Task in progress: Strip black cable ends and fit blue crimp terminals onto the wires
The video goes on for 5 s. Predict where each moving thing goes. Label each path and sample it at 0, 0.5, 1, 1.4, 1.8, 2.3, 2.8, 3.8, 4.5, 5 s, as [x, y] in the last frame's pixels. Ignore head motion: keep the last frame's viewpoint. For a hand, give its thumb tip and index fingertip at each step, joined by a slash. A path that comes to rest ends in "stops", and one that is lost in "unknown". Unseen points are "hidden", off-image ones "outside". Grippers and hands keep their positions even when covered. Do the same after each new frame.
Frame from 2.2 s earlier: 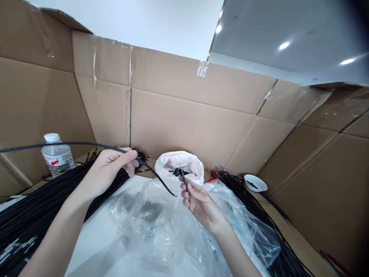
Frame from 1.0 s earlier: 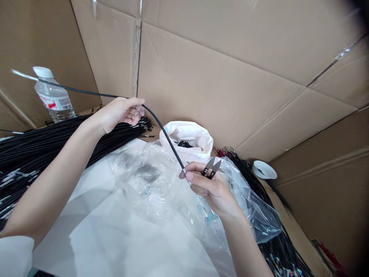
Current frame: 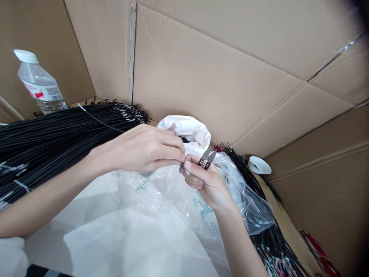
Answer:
black cable: [112, 129] [111, 131] [112, 132] [112, 132] [113, 133] [115, 136] [116, 136] [114, 136] [117, 139] [117, 138]
black thread snips: [206, 162] [211, 168] [213, 168] [215, 167] [218, 166] [224, 166] [224, 161] [218, 167] [219, 170] [213, 170]
left hand: [180, 160]/[180, 166] [176, 151]/[177, 156] [180, 153]/[179, 155] [181, 155]/[177, 157] [181, 152]/[182, 156] [184, 150]/[182, 151] [188, 155]/[187, 151] [187, 154]/[188, 155] [188, 151]/[187, 150] [189, 154]/[188, 152]
right hand: [183, 160]/[183, 172] [180, 164]/[183, 156] [181, 160]/[186, 159] [184, 160]/[183, 154] [188, 159]/[185, 154] [194, 154]/[191, 155] [195, 152]/[193, 155] [188, 157]/[192, 161] [188, 157]/[192, 156] [189, 156]/[189, 155]

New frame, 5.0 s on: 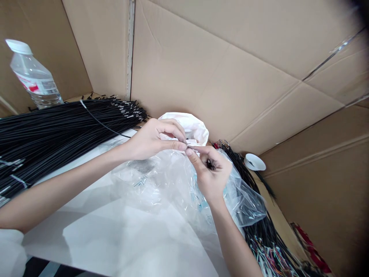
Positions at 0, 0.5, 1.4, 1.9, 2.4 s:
black thread snips: [211, 164] [213, 162] [215, 153] [205, 152] [199, 151]
left hand: [187, 148]/[187, 147] [188, 148]/[183, 148] [187, 145]/[183, 147] [187, 148]/[186, 151] [178, 152]/[175, 155]
right hand: [187, 151]/[188, 150] [184, 154]/[187, 151] [185, 151]/[193, 156] [185, 151]/[191, 157] [181, 156]/[189, 160]

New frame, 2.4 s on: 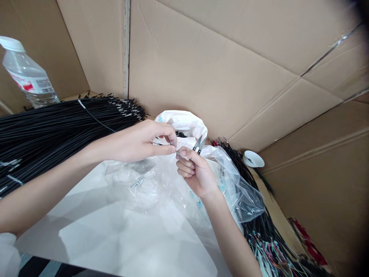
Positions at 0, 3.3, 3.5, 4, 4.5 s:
black cable: [111, 129] [149, 137] [149, 140] [151, 140] [155, 137]
black thread snips: [197, 148] [203, 147] [202, 148] [204, 144] [203, 149]

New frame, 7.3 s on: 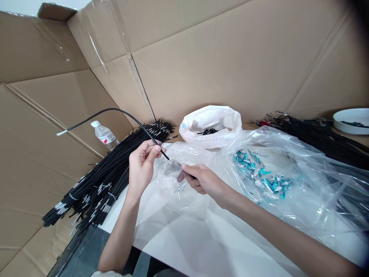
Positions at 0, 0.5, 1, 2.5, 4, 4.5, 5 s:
black cable: [122, 111] [124, 114] [117, 111] [114, 108] [132, 108] stops
black thread snips: [186, 172] [185, 171] [185, 169] [189, 170] [187, 179] stops
left hand: [161, 144]/[161, 144] [162, 146]/[162, 145] [166, 148]/[165, 147] [171, 151]/[171, 151] [176, 162]/[179, 166] stops
right hand: [181, 163]/[180, 182] [180, 164]/[180, 181] [181, 164]/[182, 181] [182, 163]/[184, 177] [183, 173]/[185, 182] stops

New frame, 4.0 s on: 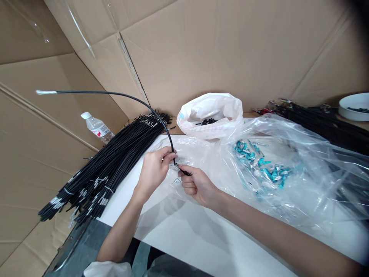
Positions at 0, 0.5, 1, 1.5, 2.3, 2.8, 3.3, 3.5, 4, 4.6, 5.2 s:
black cable: [121, 95] [123, 96] [121, 97] [128, 96] [165, 88] [190, 94] [205, 108] [203, 110] [209, 118] [203, 123] [211, 127]
left hand: [173, 154]/[176, 158] [175, 154]/[179, 157] [175, 154]/[179, 157] [170, 147]/[172, 146] [165, 145]/[167, 135] [172, 149]/[175, 140] [176, 153]/[180, 148] [176, 154]/[181, 150] [175, 155]/[181, 153] stops

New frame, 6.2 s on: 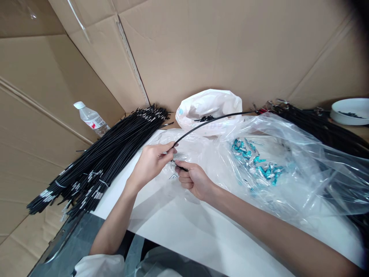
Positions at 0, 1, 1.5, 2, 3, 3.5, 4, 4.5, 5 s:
black cable: [210, 121] [214, 125] [217, 124] [207, 98] [215, 118] [213, 121] [212, 117] [212, 111] [215, 110]
left hand: [173, 151]/[178, 150] [171, 151]/[177, 146] [171, 151]/[178, 146] [169, 145]/[174, 143] [171, 147]/[172, 139] [173, 147]/[175, 141] [174, 147]/[175, 144] [170, 145]/[172, 139] [172, 145]/[174, 140]

